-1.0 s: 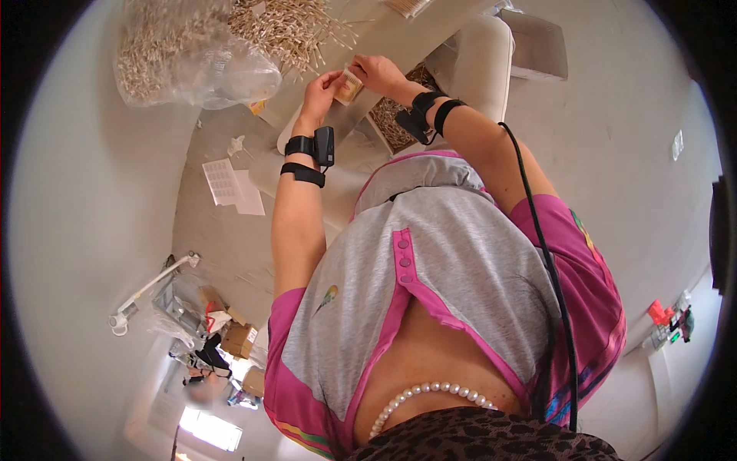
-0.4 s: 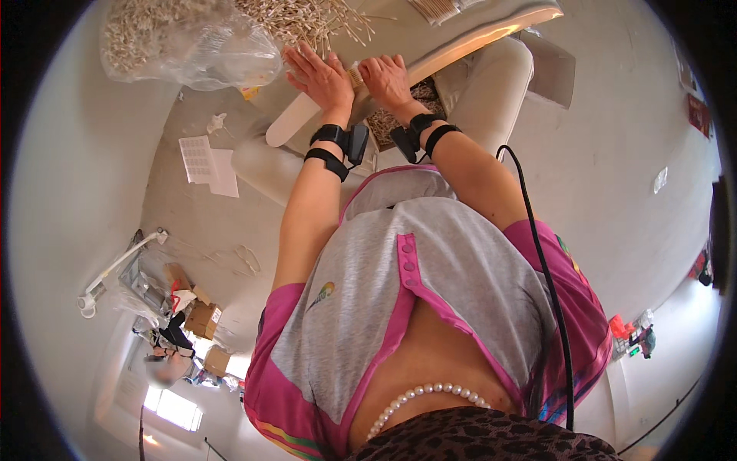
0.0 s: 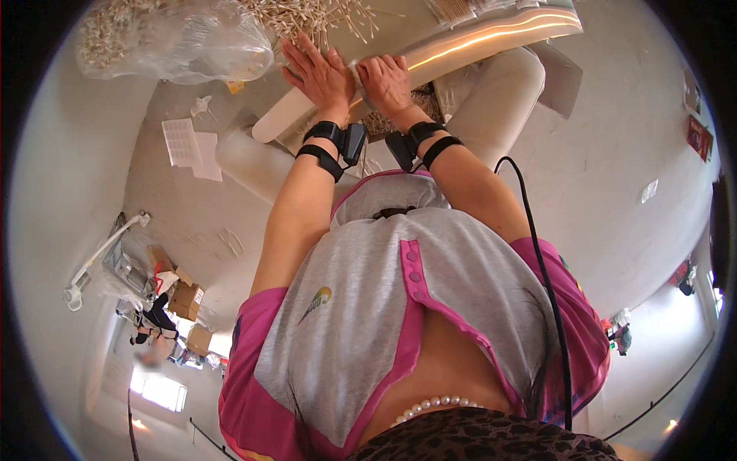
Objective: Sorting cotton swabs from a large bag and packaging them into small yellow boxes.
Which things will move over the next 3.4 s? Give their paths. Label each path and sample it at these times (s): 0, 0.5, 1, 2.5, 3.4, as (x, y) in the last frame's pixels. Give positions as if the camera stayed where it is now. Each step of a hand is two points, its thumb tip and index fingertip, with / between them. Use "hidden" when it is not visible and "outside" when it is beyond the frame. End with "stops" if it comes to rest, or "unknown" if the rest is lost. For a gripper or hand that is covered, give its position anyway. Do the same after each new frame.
small yellow cotton swab pack: (354, 74) (357, 73) (352, 71) outside outside
left hand: (334, 47)/(300, 33) (337, 46)/(304, 29) (333, 44)/(294, 22) outside outside
right hand: (359, 69)/(364, 67) (362, 70)/(366, 68) (362, 56)/(367, 53) (446, 51)/(447, 46) (434, 37)/(433, 35)

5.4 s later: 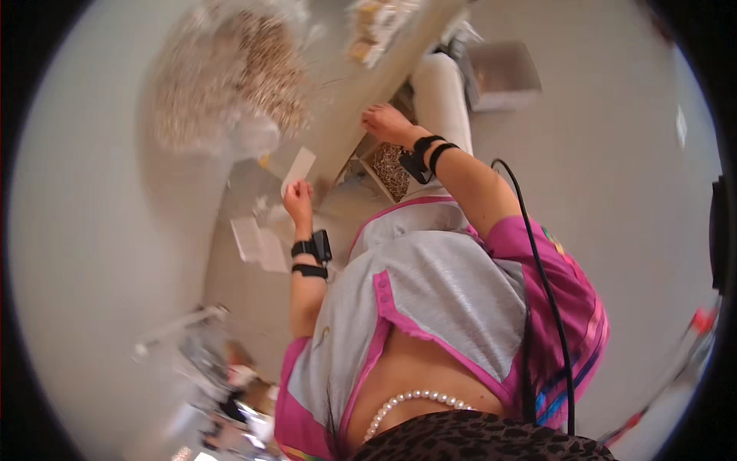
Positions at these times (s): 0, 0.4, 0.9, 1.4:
large clear plastic bag of swabs: (225, 81) (225, 81) (225, 81) (228, 142)
left hand: (302, 181)/(303, 180) (287, 183)/(282, 183) (282, 150)/(275, 149) (271, 141)/(262, 133)

